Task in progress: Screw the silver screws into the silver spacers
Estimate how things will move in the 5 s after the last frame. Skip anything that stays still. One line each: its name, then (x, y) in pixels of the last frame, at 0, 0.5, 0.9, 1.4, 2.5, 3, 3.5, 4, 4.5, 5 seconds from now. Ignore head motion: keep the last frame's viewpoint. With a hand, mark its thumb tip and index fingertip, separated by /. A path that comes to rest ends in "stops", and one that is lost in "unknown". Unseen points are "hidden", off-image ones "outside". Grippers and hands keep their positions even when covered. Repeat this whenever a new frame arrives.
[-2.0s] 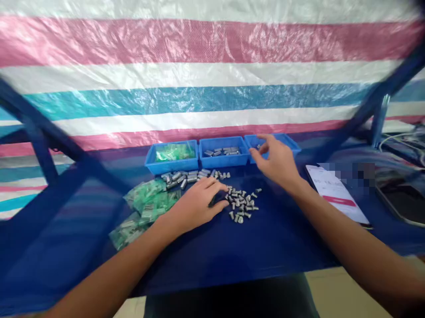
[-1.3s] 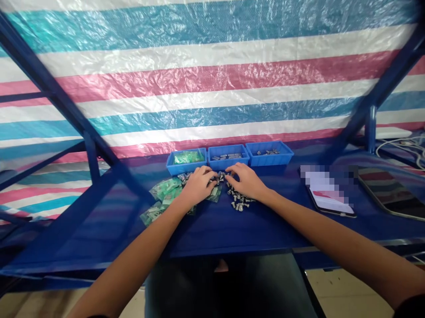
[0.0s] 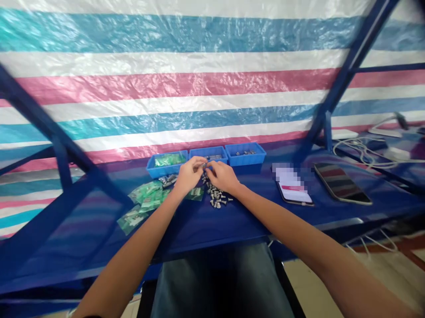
silver screw: hidden hidden (208, 168) (209, 159) (202, 168) (202, 160) (204, 161) (207, 162) (209, 163) hidden
left hand: (203, 167)/(206, 162) (208, 166)/(209, 162) (203, 163)/(206, 163) (205, 162)/(207, 160) (198, 165)/(199, 166) (199, 161)/(200, 162) (195, 162)/(199, 165) (201, 164)/(201, 166) (206, 167)/(205, 163) (208, 166)/(208, 165)
right hand: (207, 169)/(206, 168) (209, 169)/(205, 163) (206, 171)/(202, 168) (212, 158)/(209, 156) (204, 172)/(202, 169) (202, 163)/(198, 163) (201, 163)/(199, 167) (205, 177)/(204, 175) (208, 157)/(212, 163) (206, 160)/(207, 161)

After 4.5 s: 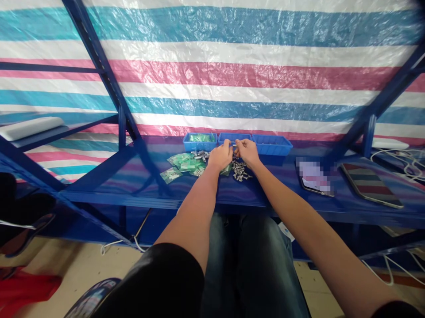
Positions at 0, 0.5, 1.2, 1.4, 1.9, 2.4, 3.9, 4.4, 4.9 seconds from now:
left hand: (232, 148)/(230, 145) (234, 147)/(232, 148) (224, 146)/(221, 138) (223, 148)/(220, 140) (219, 148)/(216, 147) (221, 154)/(215, 150) (184, 164)/(176, 164) (196, 169)/(184, 167) (209, 167)/(199, 162)
right hand: (235, 139)/(237, 146) (233, 141)/(234, 143) (236, 144)/(244, 144) (239, 143)/(246, 144) (236, 147)/(244, 149) (237, 151)/(245, 152) (222, 177)/(232, 164) (226, 176)/(236, 166) (231, 173)/(240, 165)

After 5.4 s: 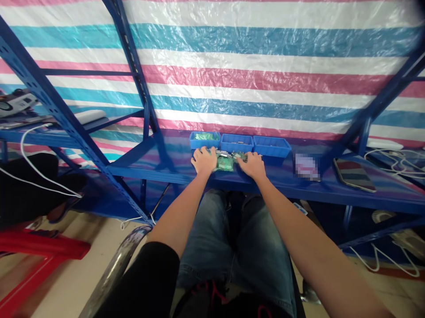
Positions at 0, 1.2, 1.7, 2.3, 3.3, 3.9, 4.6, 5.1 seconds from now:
silver screw: hidden hidden (251, 165) (257, 167) (228, 195) (227, 184) (225, 174) (246, 144)
left hand: (211, 148)/(205, 148) (206, 186)/(204, 171) (205, 186)/(203, 171) (207, 187)/(204, 172) (228, 192)/(233, 208) (232, 175)/(232, 176) (224, 176)/(227, 174) (223, 172)/(225, 168)
right hand: (237, 158)/(243, 156) (251, 168)/(249, 167) (253, 167)/(251, 166) (260, 168)/(258, 169) (230, 199)/(230, 194) (230, 180)/(226, 174) (227, 180)/(221, 171) (245, 147)/(247, 141)

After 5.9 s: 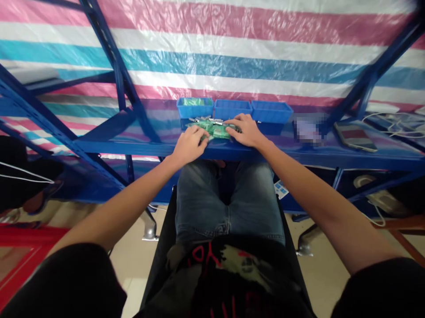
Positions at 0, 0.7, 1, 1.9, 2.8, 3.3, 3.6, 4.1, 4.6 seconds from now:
small green plastic bag: (220, 132) (226, 139) (222, 140) (225, 138) (187, 93) (203, 98) (206, 107) (206, 106) hidden
left hand: (207, 143)/(209, 141) (217, 136)/(218, 145) (221, 139)/(219, 137) (224, 151)/(234, 149) (187, 95)/(188, 91) (195, 100)/(197, 96) (206, 101)/(203, 98) (201, 102)/(204, 93) (211, 114)/(215, 110)
right hand: (226, 133)/(224, 128) (237, 141)/(227, 133) (235, 147)/(223, 133) (226, 140)/(229, 140) (215, 131)/(212, 124) (214, 130)/(213, 126) (214, 130)/(213, 127) (214, 130)/(212, 128) (215, 134)/(217, 132)

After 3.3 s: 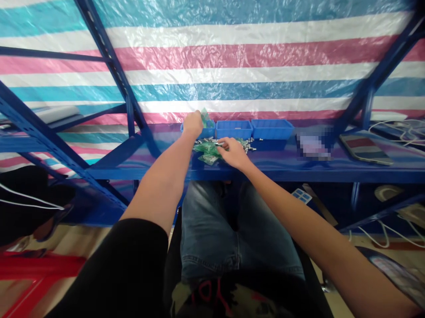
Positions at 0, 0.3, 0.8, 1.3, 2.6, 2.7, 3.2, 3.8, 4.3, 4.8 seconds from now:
small green plastic bag: (205, 119) (209, 127) (208, 126) hidden hidden hidden hidden hidden hidden hidden
small green plastic bag: hidden hidden hidden hidden (223, 140) (222, 141) (212, 141) (211, 147) (215, 141) (204, 124)
left hand: (198, 121)/(200, 116) (208, 121)/(206, 117) (204, 122)/(206, 113) (214, 133)/(217, 129) (214, 138)/(216, 144) (214, 137)/(216, 150) (214, 141)/(210, 134) (206, 147)/(213, 141) (211, 139)/(209, 139) (200, 119)/(198, 110)
right hand: (218, 148)/(216, 144) (217, 148)/(216, 145) (217, 148)/(215, 146) (218, 152)/(221, 149) (236, 134)/(230, 132) (234, 135)/(229, 132) (220, 141)/(217, 140) (216, 142)/(217, 138) (219, 142)/(224, 139) (218, 143)/(219, 141)

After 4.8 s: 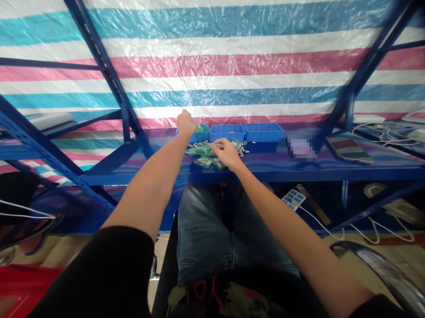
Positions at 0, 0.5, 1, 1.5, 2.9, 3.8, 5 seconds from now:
small green plastic bag: hidden hidden hidden hidden (215, 151) (207, 148) (204, 129)
left hand: (195, 125)/(194, 116) (202, 125)/(199, 118) (200, 122)/(202, 119) unknown
right hand: (213, 147)/(214, 145) (212, 147)/(212, 148) (212, 147)/(212, 149) (211, 147)/(211, 149) (221, 125)/(221, 137) (214, 142)/(207, 137) (209, 139)/(208, 142)

